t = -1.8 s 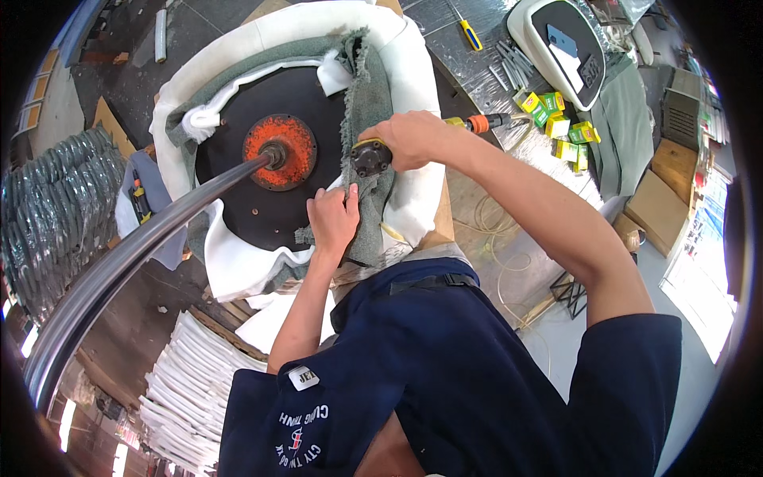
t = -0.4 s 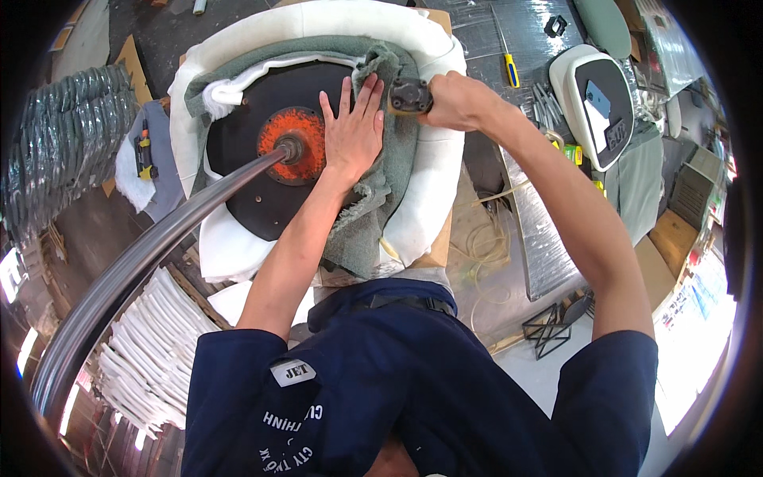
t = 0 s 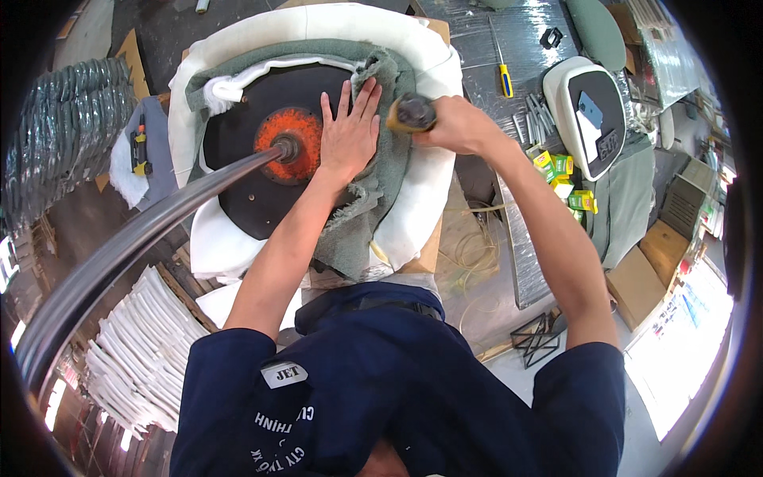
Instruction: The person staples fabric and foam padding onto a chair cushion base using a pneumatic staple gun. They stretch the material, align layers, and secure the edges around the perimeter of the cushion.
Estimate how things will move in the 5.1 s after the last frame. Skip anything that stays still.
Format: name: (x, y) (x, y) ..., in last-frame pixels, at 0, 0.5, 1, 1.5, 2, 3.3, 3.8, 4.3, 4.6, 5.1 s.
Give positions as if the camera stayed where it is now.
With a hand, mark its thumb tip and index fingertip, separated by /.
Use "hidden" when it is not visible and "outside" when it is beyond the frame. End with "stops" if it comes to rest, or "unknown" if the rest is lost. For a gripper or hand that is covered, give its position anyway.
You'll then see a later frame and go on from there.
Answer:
yellow pneumatic staple gun: (420, 117) (436, 122) (410, 130) (407, 144) (408, 162) (425, 238) (411, 218) (405, 234) (400, 237) (407, 256)
left hand: (375, 118)/(376, 86) (434, 177)/(407, 136) (402, 199)/(371, 157) (400, 202)/(367, 159) (396, 201)/(367, 156) (359, 183)/(353, 180) (360, 158)/(363, 151) (368, 146)/(363, 147) (357, 151)/(360, 147) (357, 160)/(345, 166)
right hand: (421, 137)/(431, 124) (435, 146)/(444, 130) (408, 149)/(432, 133) (411, 167)/(430, 150) (415, 181)/(432, 163) (414, 256)/(424, 207) (402, 236)/(404, 185) (395, 252)/(400, 198) (386, 255)/(397, 200) (393, 269)/(413, 224)

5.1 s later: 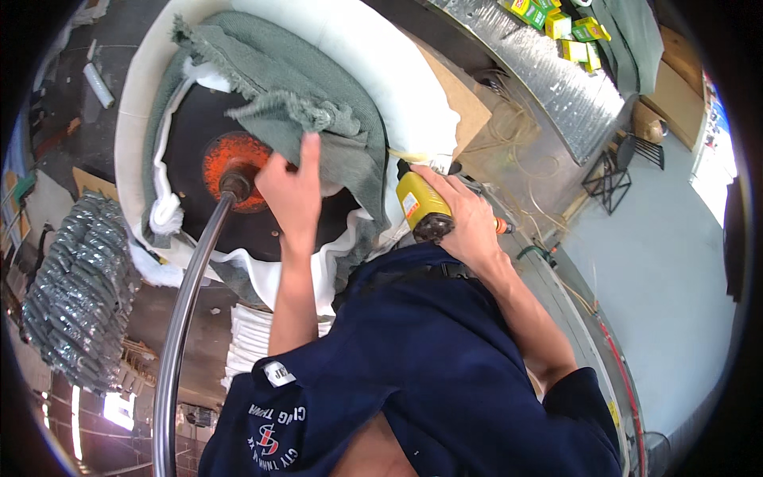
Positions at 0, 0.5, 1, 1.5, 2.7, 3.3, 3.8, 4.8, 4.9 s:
yellow pneumatic staple gun: (432, 200) (424, 207) (395, 194) (389, 201) (442, 135) (461, 179) (406, 203) (418, 169) (426, 165)
left hand: (311, 138)/(308, 148) (346, 158)/(332, 182) (338, 130)/(332, 133) (339, 119)/(335, 119) (413, 205)/(393, 181) (367, 198)/(337, 223) (328, 196)/(307, 223) (359, 154)/(349, 162) (365, 147)/(349, 157)
right hand: (425, 220)/(417, 164) (420, 226)/(415, 169) (397, 215)/(380, 160) (396, 220)/(367, 169) (445, 154)/(428, 108) (461, 197)/(446, 146) (408, 224)/(383, 173) (426, 181)/(383, 148) (434, 175)/(389, 143)

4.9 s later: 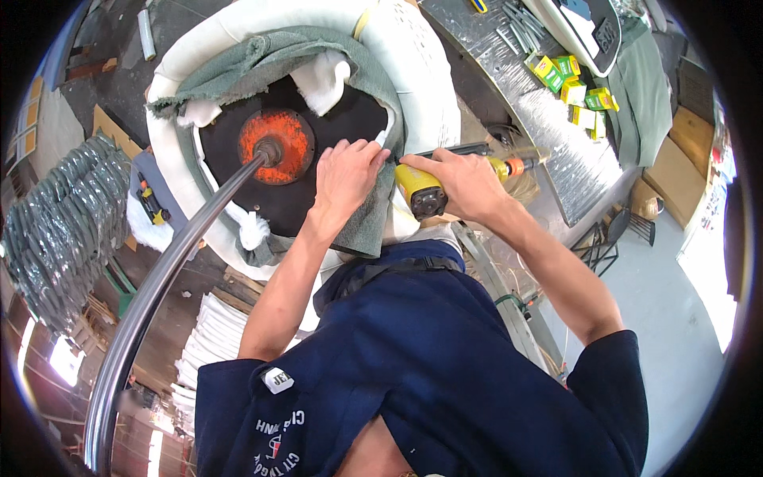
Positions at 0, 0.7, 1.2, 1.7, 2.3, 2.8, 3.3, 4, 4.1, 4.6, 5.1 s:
yellow pneumatic staple gun: (432, 184) (406, 171) (422, 113) (383, 64) (396, 99) (390, 116) (436, 177) (415, 211) (412, 207) (407, 208) (399, 204)
left hand: (384, 159)/(369, 164) (374, 174)/(372, 182) (400, 174)/(386, 151) (439, 138)/(396, 105) (432, 158)/(389, 129) (398, 233)/(371, 210) (388, 202)/(374, 228) (328, 159)/(320, 184) (327, 162)/(322, 181) (339, 128)/(331, 153) (365, 101)/(349, 125)
right hand: (436, 194)/(406, 158) (415, 183)/(384, 149) (437, 130)/(398, 100) (407, 77)/(398, 62) (421, 104)/(413, 85) (415, 128)/(399, 116) (444, 198)/(438, 149) (413, 225)/(404, 173) (410, 222)/(398, 170) (400, 222)/(401, 170) (394, 222)/(397, 170)

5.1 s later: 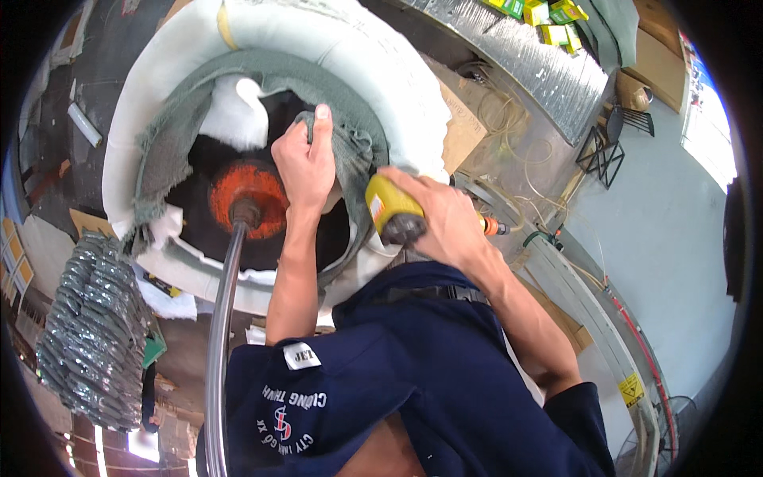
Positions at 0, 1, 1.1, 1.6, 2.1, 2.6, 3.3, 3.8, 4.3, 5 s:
yellow pneumatic staple gun: (404, 209) (398, 192) (396, 189) (424, 182) (409, 168) (375, 164) (379, 119) (368, 104) (366, 112) (375, 156)
padded chair cushion with green fabric and black base: (272, 155) (272, 155) (272, 155) (273, 170) (275, 168) (264, 181) stops
left hand: (322, 110)/(315, 142) (342, 79)/(317, 113) (340, 76)/(315, 110) (376, 196)/(350, 192) (351, 141)/(338, 143) (347, 137)/(348, 121) (328, 140)/(315, 130) (418, 169)/(369, 149) (419, 175)/(369, 162) (422, 196)/(371, 183)
right hand: (406, 229)/(388, 172) (403, 207)/(387, 158) (402, 203)/(386, 155) (423, 199)/(424, 148) (413, 193)/(399, 154) (388, 191)/(368, 156) (388, 149)/(394, 128) (387, 132)/(400, 106) (380, 141)/(410, 117) (382, 185)/(414, 161)

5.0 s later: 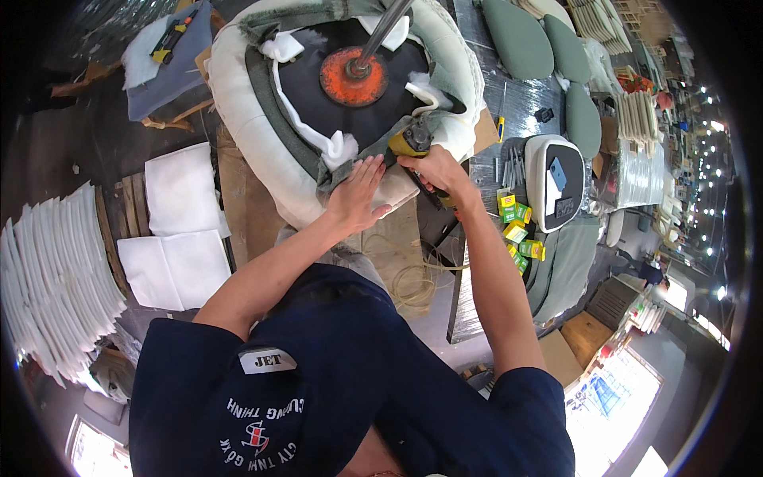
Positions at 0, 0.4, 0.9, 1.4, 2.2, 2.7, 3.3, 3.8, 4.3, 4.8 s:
yellow pneumatic staple gun: (416, 148) (390, 162) (375, 171) (402, 193) (468, 311) (596, 360) (489, 306) (531, 292) (603, 191) (528, 213)
left hand: (388, 207)/(379, 165) (353, 216)/(351, 177) (314, 203)/(323, 180) (340, 196)/(342, 166) (348, 184)/(362, 153) (360, 173)/(362, 149) (367, 151)/(370, 127) (379, 154)/(376, 131) (396, 170)/(397, 146) (385, 176)/(387, 152)
right hand: (400, 161)/(419, 177) (374, 175)/(396, 190) (362, 186)/(381, 196) (378, 193)/(392, 177) (457, 298)/(453, 300) (594, 345)/(589, 348) (477, 292)/(473, 294) (517, 285)/(512, 281) (571, 172)/(566, 171) (502, 208)/(501, 206)

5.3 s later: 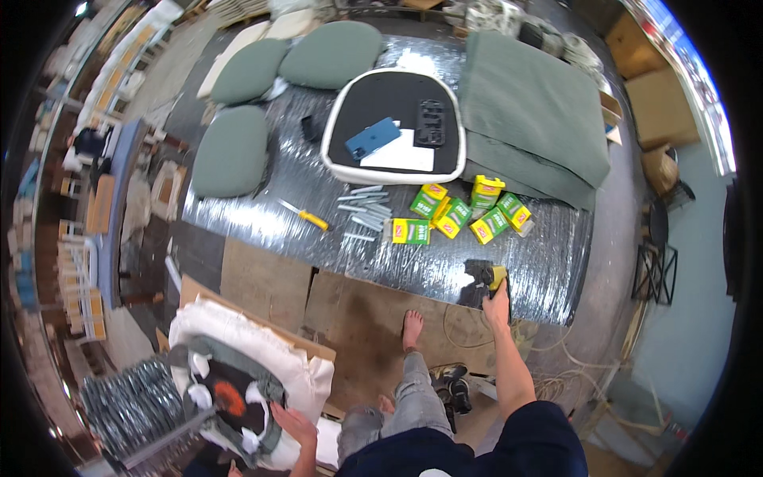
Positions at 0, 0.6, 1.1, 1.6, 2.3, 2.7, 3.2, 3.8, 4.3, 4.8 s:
padded chair cushion with green fabric and black base: (244, 384) (244, 384) (244, 384) (244, 384) (247, 380) (247, 377) (247, 377) (237, 403) (220, 473) (227, 437)
loose piece of green fabric: (534, 110) (534, 110) (564, 96) (481, 196) (262, 397) (268, 402) (271, 392) outside outside (283, 468)
left hand: (289, 409)/(274, 403) (275, 406)/(261, 403) (288, 407)/(273, 405) (302, 386)/(283, 385) (269, 442)/(253, 441) (265, 443)/(249, 442) (267, 441)/(252, 442) (271, 442)/(252, 439) (310, 471)/(302, 465) (291, 447)/(284, 443)
right hand: (486, 296)/(503, 277) (491, 177)/(496, 173) (520, 124)/(522, 119) unknown

